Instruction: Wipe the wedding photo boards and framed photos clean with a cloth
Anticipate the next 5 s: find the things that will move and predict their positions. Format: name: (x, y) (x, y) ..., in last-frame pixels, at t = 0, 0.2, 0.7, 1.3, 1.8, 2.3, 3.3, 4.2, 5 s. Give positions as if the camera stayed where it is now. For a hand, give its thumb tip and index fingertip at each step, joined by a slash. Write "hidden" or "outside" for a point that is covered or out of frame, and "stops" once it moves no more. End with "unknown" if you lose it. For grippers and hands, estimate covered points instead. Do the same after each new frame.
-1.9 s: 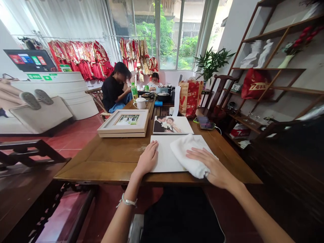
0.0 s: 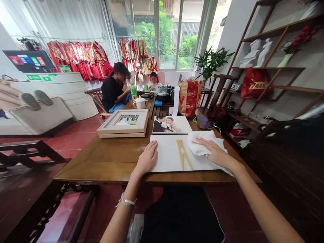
white cloth: (209, 146) (198, 140) (206, 150) (205, 156) (192, 140) (181, 149) (175, 142) (174, 142) (181, 146)
right hand: (209, 156)/(193, 143) (199, 152)/(185, 140) (209, 158)/(197, 149) (210, 166)/(195, 159) (187, 143)/(181, 136) (193, 163)/(178, 151) (172, 155)/(165, 147) (169, 152)/(162, 139) (185, 162)/(173, 145)

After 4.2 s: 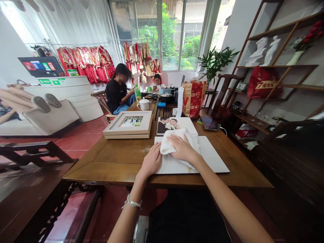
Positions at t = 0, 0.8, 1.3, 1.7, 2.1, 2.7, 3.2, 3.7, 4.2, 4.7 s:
white cloth: (179, 144) (186, 148) (186, 161) (205, 144) (218, 164) (208, 152) (206, 143) (214, 161) (182, 139) (183, 152)
right hand: (174, 154)/(167, 141) (190, 164)/(178, 146) (197, 178)/(176, 158) (204, 156)/(194, 142) (229, 183)/(205, 161) (214, 168)/(195, 150) (211, 155)/(196, 142) (225, 181)/(200, 160) (181, 148)/(171, 139) (181, 167)/(170, 151)

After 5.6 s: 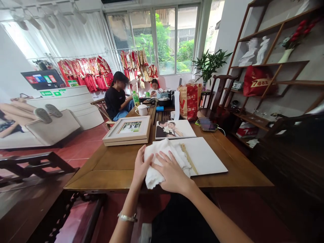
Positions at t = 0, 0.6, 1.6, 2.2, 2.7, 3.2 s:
white cloth: (165, 162) (113, 169) (111, 168) stops
dark wedding photo board with white back: (188, 157) (188, 157) (180, 164) (175, 173) (199, 171) (220, 170)
left hand: (153, 154)/(147, 146) (102, 163)/(94, 156) (149, 171)/(140, 161) (140, 184)/(132, 170) (146, 167)/(144, 155) (165, 135)/(158, 132)
right hand: (161, 182)/(149, 162) (210, 174)/(206, 162) (200, 183)/(203, 159) (195, 181)/(179, 174) unknown

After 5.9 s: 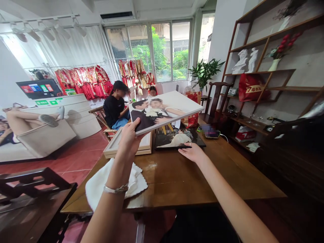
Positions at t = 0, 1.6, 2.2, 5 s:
dark wedding photo board with white back: (179, 138) (182, 146) (184, 146) (186, 144)
light wedding close-up photo board: (163, 111) (180, 136) stops
right hand: (184, 140)/(182, 141) (196, 142)/(197, 137) (195, 144)/(197, 138) (207, 144)/(201, 142)

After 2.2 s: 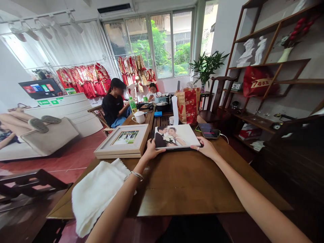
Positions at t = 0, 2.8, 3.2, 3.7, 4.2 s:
framed garden wedding photo: (125, 138) hidden (187, 171) (190, 182) (187, 186)
right hand: (191, 146)/(194, 139) (201, 149)/(195, 146) (228, 169)/(217, 154) (220, 184)/(215, 168) (219, 183)/(212, 170)

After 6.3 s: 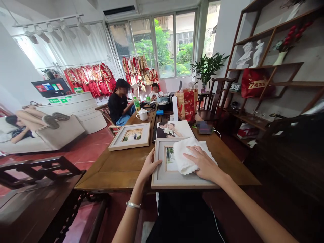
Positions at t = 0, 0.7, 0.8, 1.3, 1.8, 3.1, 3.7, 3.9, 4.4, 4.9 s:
white cloth: (192, 155) (190, 154) (190, 153) (189, 153) (202, 162) (182, 138) (203, 164) (197, 145) (192, 159) (177, 177)
left hand: (161, 160)/(156, 148) (158, 166)/(166, 154) (158, 166)/(165, 152) (160, 164)/(164, 151) (158, 164)/(164, 152) (158, 164)/(164, 153) (158, 164)/(164, 153) (159, 164)/(164, 153) (160, 160)/(164, 152) (159, 158)/(162, 150)
right hand: (197, 168)/(182, 156) (191, 166)/(179, 155) (189, 165)/(179, 156) (187, 166)/(178, 157) (202, 178)/(182, 163) (184, 151)/(173, 144) (211, 181)/(191, 166) (196, 158)/(186, 145) (194, 178)/(178, 162) (170, 195)/(161, 177)

